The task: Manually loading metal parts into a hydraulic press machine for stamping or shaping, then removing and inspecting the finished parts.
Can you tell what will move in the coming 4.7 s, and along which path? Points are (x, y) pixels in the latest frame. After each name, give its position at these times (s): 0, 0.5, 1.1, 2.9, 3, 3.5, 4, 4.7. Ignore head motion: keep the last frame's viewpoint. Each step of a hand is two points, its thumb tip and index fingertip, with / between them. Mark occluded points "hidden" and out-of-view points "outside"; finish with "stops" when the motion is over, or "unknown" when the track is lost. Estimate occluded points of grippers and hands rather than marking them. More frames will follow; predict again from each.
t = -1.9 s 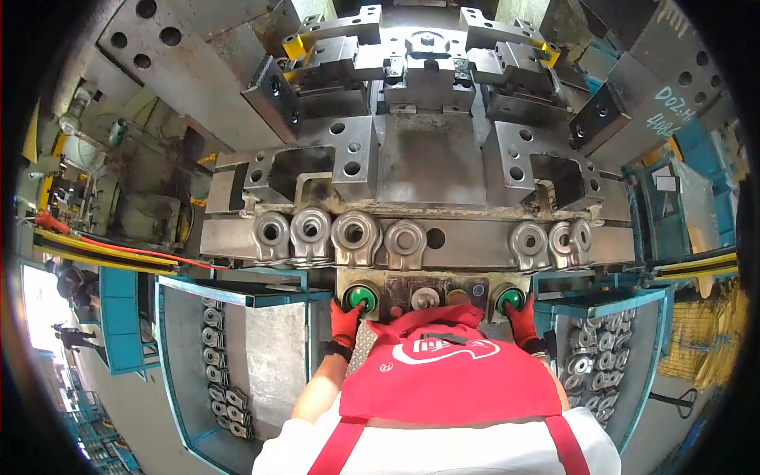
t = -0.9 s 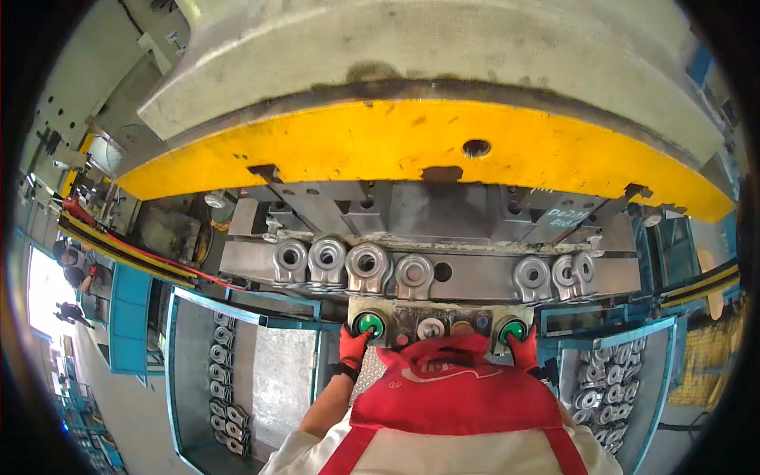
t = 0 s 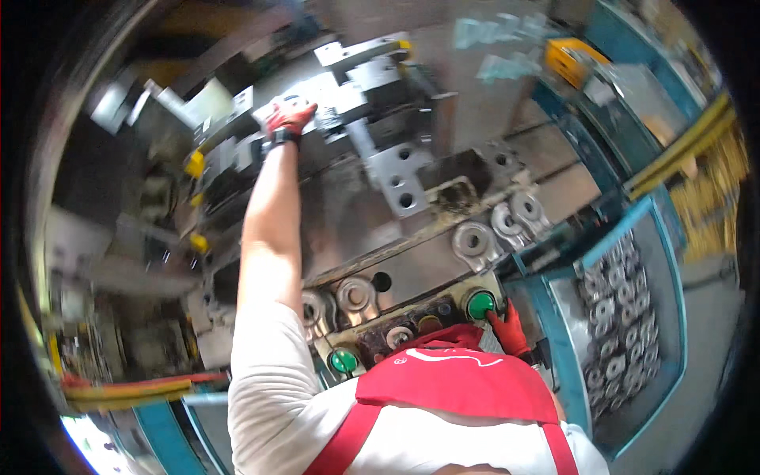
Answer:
stamped steel ring bracket: (291, 104) (269, 124) (356, 288) (355, 295) stops
stamped steel ring bracket: (528, 209) (528, 209) (526, 202) (297, 103) (290, 107) hidden hidden hidden
left hand: (316, 110)/(270, 106) (296, 152)/(244, 132) (383, 302)/(333, 286) (311, 393)/(297, 392) (312, 391)/(299, 389) (360, 355)/(346, 353) (359, 337)/(340, 346) (356, 340)/(339, 349)
right hand: (488, 315)/(510, 298) (535, 234)/(555, 212) (523, 222)/(541, 184) (279, 125)/(301, 103) (273, 134)/(293, 103) (487, 271)/(500, 251) (438, 262)/(446, 240) (457, 274)/(466, 249)

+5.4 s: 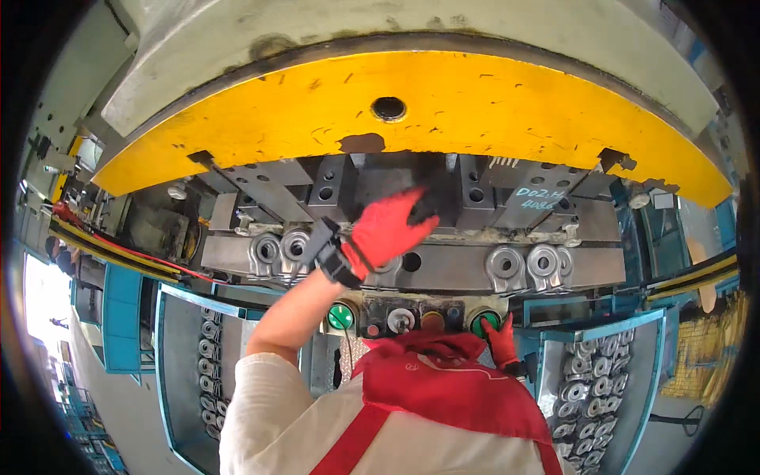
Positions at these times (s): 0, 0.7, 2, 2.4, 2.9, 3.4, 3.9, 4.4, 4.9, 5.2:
stamped steel ring bracket: hidden hidden (407, 76) (392, 60) (381, 261) stops
stamped steel ring bracket: (505, 265) (505, 265) (505, 265) (505, 265) (503, 261) (499, 271) (410, 96) (416, 90) (405, 78) (405, 78)
left hand: (428, 222)/(420, 184) (348, 320)/(324, 315) (427, 86)/(390, 64) (399, 77)/(373, 58) (395, 288)/(360, 239) (401, 280)/(368, 246) (281, 297)/(260, 285) (278, 336)/(262, 329) (318, 327)/(310, 322) (351, 327)/(330, 317)
right hand: (481, 322)/(511, 313) (489, 322)/(515, 309) (492, 332)/(505, 328) (521, 317)/(538, 310) (491, 284)/(519, 247) (489, 296)/(522, 252) (405, 124)/(445, 75) (403, 85)/(434, 65) (398, 203)/(418, 161) (502, 316)/(524, 304)

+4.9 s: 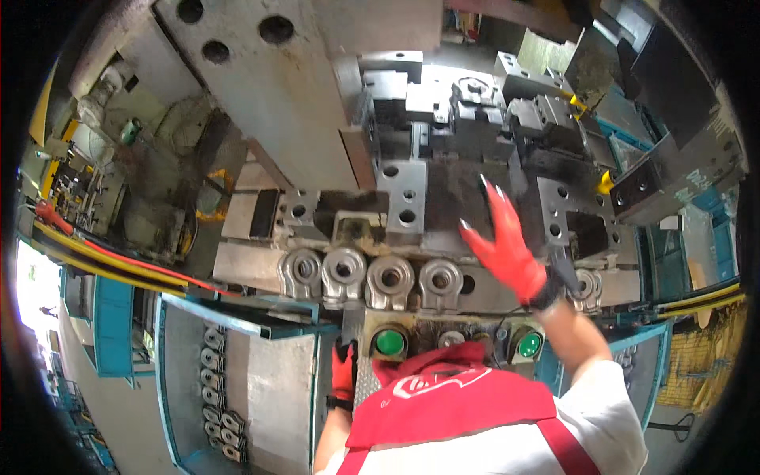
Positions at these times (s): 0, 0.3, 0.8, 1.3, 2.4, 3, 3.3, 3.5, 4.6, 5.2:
stamped steel ring bracket: (475, 89) (475, 89) (475, 89) hidden (468, 89) (474, 195) (446, 278) stops
stamped steel ring bracket: (549, 290) (549, 290) (549, 290) (549, 290) (549, 290) (549, 290) (541, 290) (541, 290) (488, 88) (472, 88)
left hand: (352, 348)/(340, 340) (387, 346)/(360, 334) (377, 341)/(349, 333) (379, 338)/(355, 329) (488, 100)/(458, 74) (487, 237)/(453, 165) (461, 305)/(422, 254) (458, 295)/(420, 254) (307, 349)/(281, 332) (339, 342)/(323, 336)
right hand: (471, 228)/(496, 186) (536, 333)/(555, 321) (519, 341)/(543, 329) (521, 338)/(541, 324) (515, 347)/(539, 339) (534, 308)/(563, 287) (521, 309)/(554, 281) (525, 310)/(556, 280) (462, 93)/(482, 77) (464, 194)/(491, 151)

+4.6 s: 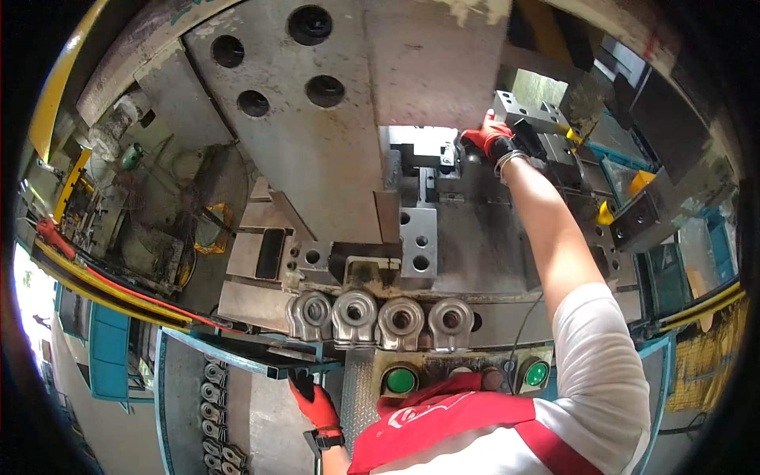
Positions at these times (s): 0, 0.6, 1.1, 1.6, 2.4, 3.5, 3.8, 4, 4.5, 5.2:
stamped steel ring bracket: (489, 128) (475, 129) (475, 129) (475, 129) hidden (467, 119) (512, 197) (470, 313) (516, 355) (371, 362)
stamped steel ring bracket: (584, 313) (584, 313) (584, 313) (584, 313) (584, 313) (584, 313) (584, 313) (580, 313) (582, 312) (591, 335)
left hand: (316, 389)/(289, 372) (348, 381)/(330, 374) (399, 379)/(366, 370) (395, 376)/(362, 368) (395, 377)/(366, 368) (496, 143)/(474, 135) (521, 232)/(474, 175) (482, 346)/(438, 296) (523, 383)/(491, 340) (399, 378)/(338, 357)
right hand: (465, 134)/(482, 116) (472, 237)/(496, 194) (535, 366)/(551, 352) (528, 363)/(549, 349) (530, 360)/(545, 348) (569, 359)/(581, 349) (581, 317)/(600, 302) (572, 323)/(593, 297) (570, 326)/(592, 293) (578, 343)/(594, 312)

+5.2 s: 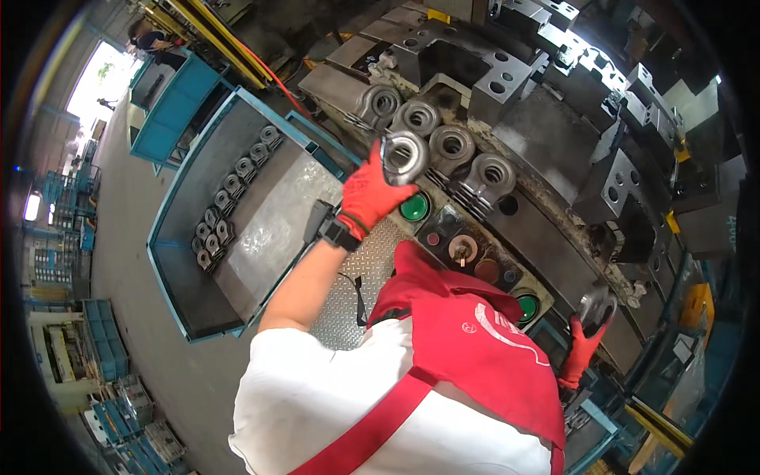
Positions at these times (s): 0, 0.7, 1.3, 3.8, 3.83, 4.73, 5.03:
stamped steel ring bracket: (403, 156) (419, 117) (530, 231) (526, 223) stops
stamped steel ring bracket: (596, 309) (603, 203) (625, 173) (603, 61) stops
left hand: (415, 189)/(379, 137) (426, 145)/(405, 101) (519, 255)/(515, 209) (358, 201)/(357, 189) (359, 201)/(358, 189) (390, 212)/(379, 196) (398, 208)/(389, 191)
right hand: (577, 317)/(608, 306) (586, 237)/(627, 208) (605, 212)/(657, 190) (584, 59)/(599, 78) (582, 59)/(598, 80) (542, 283)/(570, 281) (513, 306)/(539, 316)

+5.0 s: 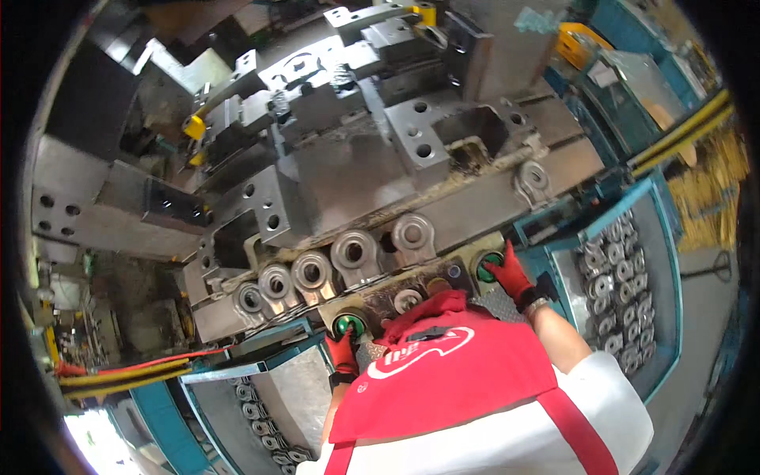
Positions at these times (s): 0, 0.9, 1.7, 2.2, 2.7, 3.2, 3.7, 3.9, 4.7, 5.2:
stamped steel ring bracket: (299, 67) (299, 67) (299, 67) (293, 58) (389, 226) (406, 230) stops
stamped steel ring bracket: (532, 179) (532, 179) (532, 179) (532, 179) (530, 176) (529, 177) (530, 200) (438, 175) (314, 74) (279, 73)
left hand: (348, 326)/(330, 323) (354, 325)/(334, 325) (321, 95)/(272, 84) (314, 59)/(264, 55) (414, 268)/(354, 217) (435, 246)/(387, 224) (443, 249)/(409, 217) (415, 276)/(382, 250) (299, 363)/(281, 360) (338, 344)/(330, 341)
right hand: (484, 266)/(507, 240) (487, 263)/(508, 237) (487, 268)/(510, 241) (517, 266)/(530, 252) (526, 192)/(546, 167) (525, 189)/(543, 161) (531, 230)/(537, 176) (451, 213)/(459, 136) (294, 79)/(308, 66) (395, 226)/(394, 181)

